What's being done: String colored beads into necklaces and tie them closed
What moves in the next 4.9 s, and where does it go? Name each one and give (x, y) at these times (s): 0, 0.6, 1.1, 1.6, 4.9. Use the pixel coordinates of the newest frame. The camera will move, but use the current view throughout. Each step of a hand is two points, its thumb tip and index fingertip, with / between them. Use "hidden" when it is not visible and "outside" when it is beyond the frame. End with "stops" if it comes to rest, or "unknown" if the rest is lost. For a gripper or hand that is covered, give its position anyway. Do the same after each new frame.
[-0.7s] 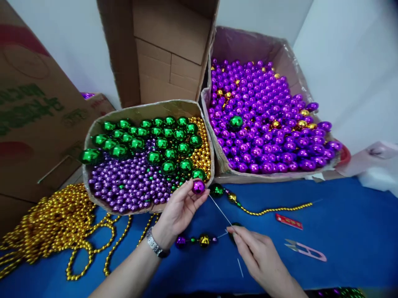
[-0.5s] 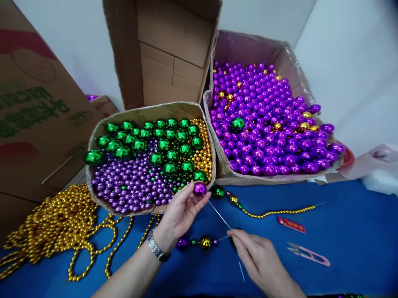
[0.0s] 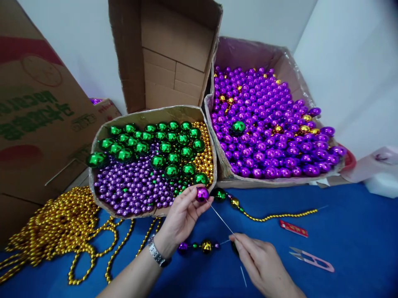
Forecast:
long beading needle: (223, 220) (227, 228) (218, 213) (215, 215) (222, 198)
large purple bead: (203, 195) (220, 220) (228, 225) (226, 227) (233, 214)
small green bead: hidden hidden hidden (198, 195) (226, 202)
left hand: (199, 190)/(204, 187) (213, 213)/(215, 205) (182, 195)/(185, 197) (196, 193)/(201, 190) (206, 165)/(208, 161)
right hand: (239, 244)/(229, 243) (238, 242)/(229, 242) (237, 240)/(232, 245) (236, 241)/(231, 247) (239, 226)/(237, 237)

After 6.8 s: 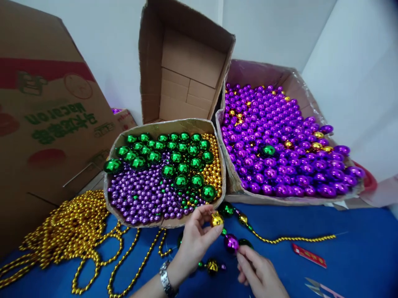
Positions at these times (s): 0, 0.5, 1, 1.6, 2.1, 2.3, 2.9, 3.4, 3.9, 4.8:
long beading needle: (225, 233) (225, 233) (226, 230) (218, 232) (218, 231) (218, 231) (232, 223) (245, 215) (375, 193) (344, 218)
multicolored bead necklace strand: (199, 265) (199, 265) (199, 265) (199, 265) (199, 265) (199, 265) (199, 265) (220, 253) (215, 245) (193, 255)
large purple bead: (231, 243) (232, 247) (233, 244) (227, 246) (228, 245) (227, 243) (231, 248) (245, 259) (252, 240) hidden
small green bead: (224, 233) (227, 236) (227, 232) (218, 233) (219, 233) (218, 232) hidden hidden (263, 240) hidden
medium gold bead: (217, 221) (221, 225) (220, 221) (210, 223) (211, 223) (210, 223) (224, 241) (250, 252) (274, 241) hidden
small light purple bead: hidden hidden hidden (199, 206) (201, 208) (202, 212) hidden hidden (287, 241) (264, 267)
left hand: (221, 226)/(214, 209) (198, 215)/(200, 204) (189, 210)/(191, 213) (199, 205)/(201, 201) (201, 208)/(201, 203) (205, 214)/(203, 207) (223, 220)/(228, 223) (229, 231)/(230, 213) (198, 255)/(222, 242) (262, 270)/(258, 270)
right hand: (238, 254)/(234, 261) (237, 254)/(233, 263) (239, 252)/(236, 261) (236, 254)/(233, 263) (238, 254)/(237, 266) (238, 252)/(233, 246) (244, 241)/(235, 226) (250, 232)/(240, 229) (347, 241)/(332, 234) (338, 237)/(325, 230)

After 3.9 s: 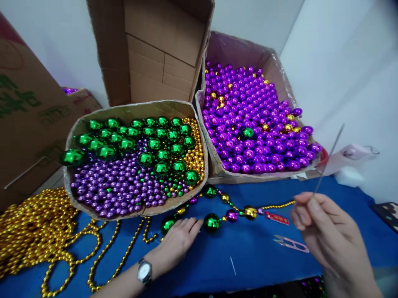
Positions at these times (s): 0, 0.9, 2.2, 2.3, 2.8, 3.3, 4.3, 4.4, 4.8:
long beading needle: (328, 162) (304, 186) (368, 166) (376, 163) (302, 173) (269, 179) (246, 184) (232, 192) (212, 212)
multicolored bead necklace strand: (196, 225) (173, 238) (156, 247) (157, 248) (156, 253) stops
large purple bead: (232, 215) hidden hidden hidden (197, 247) stops
small green bead: (241, 214) hidden hidden hidden (206, 238) stops
medium gold bead: (250, 213) hidden hidden hidden (215, 236) stops
small light purple bead: (260, 211) (242, 236) (219, 223) (222, 227) (226, 235) stops
large green bead: (191, 177) (191, 177) (191, 177) (191, 177) (193, 175) (192, 177) (190, 182) (188, 182) (188, 185)
left hand: (182, 237)/(205, 222) (240, 238)/(237, 239) (220, 230)/(214, 227) (222, 229)/(216, 225) (201, 188)/(203, 179) (195, 182)/(202, 172) (185, 178)/(189, 171) (183, 178)/(189, 173) (182, 180)/(185, 178)
right hand: (305, 203)/(295, 200) (299, 201)/(290, 198) (344, 191)/(338, 186) (338, 195)/(329, 189) (287, 210)/(275, 203) (269, 212)/(258, 205) (251, 219)/(243, 210) (244, 226)/(236, 218) (230, 236)/(221, 232)

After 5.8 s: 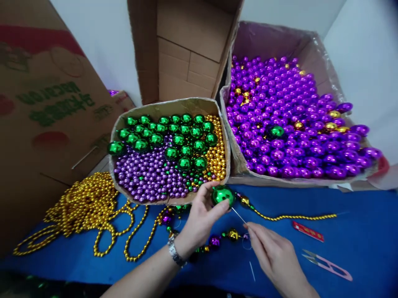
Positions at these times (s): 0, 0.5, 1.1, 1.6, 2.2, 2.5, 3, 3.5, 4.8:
long beading needle: (237, 214) (239, 218) (234, 200) (233, 199) (232, 205) (234, 208) (243, 203) (252, 202) (231, 199)
large green bead: (223, 198) (228, 206) (245, 213) (242, 210) (239, 212) (240, 212) (238, 217) (257, 223) (250, 225)
small gold bead: hidden hidden hidden (216, 176) (218, 183) (224, 190) hidden hidden hidden
left hand: (226, 200)/(220, 184) (228, 210)/(224, 190) (222, 180)/(224, 180) (216, 176)/(217, 172) (217, 182)/(216, 178) (224, 189)/(223, 183) (235, 204)/(239, 204) (265, 164)/(269, 170) (212, 167)/(213, 165)
right hand: (252, 235)/(243, 227) (253, 236)/(243, 229) (257, 233)/(251, 234) (254, 230)/(252, 239) (251, 231)/(248, 239) (252, 229)/(247, 236) (252, 219)/(245, 211) (256, 215)/(245, 211) (248, 226)/(239, 217)

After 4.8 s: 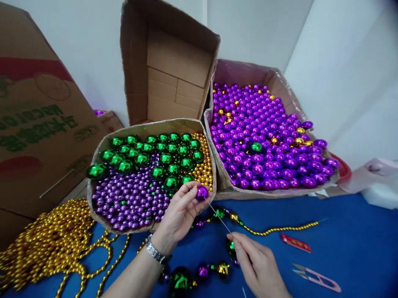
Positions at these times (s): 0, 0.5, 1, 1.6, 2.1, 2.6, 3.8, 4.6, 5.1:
long beading needle: (220, 219) (217, 219) (222, 228) (222, 212) (227, 210) (238, 197) (228, 207) (225, 210) (220, 215)
large purple bead: (202, 193) (200, 194) (213, 216) (230, 225) (236, 222) (246, 217) (237, 224) (235, 226) (228, 228)
left hand: (199, 188)/(200, 185) (198, 191)/(198, 187) (216, 217)/(209, 199) (187, 204)/(191, 203) (200, 203)/(202, 203) (202, 203)/(204, 201) (195, 201)/(200, 197) (191, 196)/(195, 193) (190, 207)/(193, 208)
right hand: (238, 247)/(229, 239) (237, 247)/(227, 241) (234, 245)/(225, 239) (239, 242)/(232, 240) (243, 240)/(239, 245) (251, 234)/(242, 231) (243, 240)/(240, 249) (242, 242)/(240, 252) (236, 244)/(236, 255)

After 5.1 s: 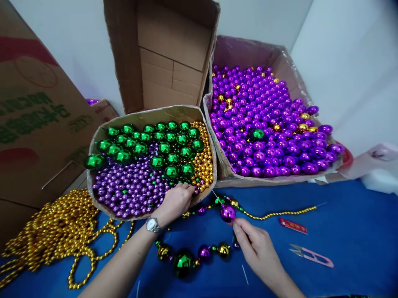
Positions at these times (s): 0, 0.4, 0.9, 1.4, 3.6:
long beading needle: (220, 201) (211, 206) (213, 206) (225, 197) (263, 186)
large purple bead: (228, 214) (221, 219) (223, 218) (235, 212) (273, 203)
small green bead: hidden (194, 187) (199, 190) (227, 200) (267, 192)
left hand: (190, 195)/(193, 196) (194, 186)/(198, 184) (198, 191)/(203, 186) (217, 178)/(223, 175) (256, 135)/(257, 135)
right hand: (236, 228)/(235, 238) (231, 232)/(229, 242) (234, 230)/(228, 236) (243, 224)/(241, 235) (281, 213)/(273, 218)

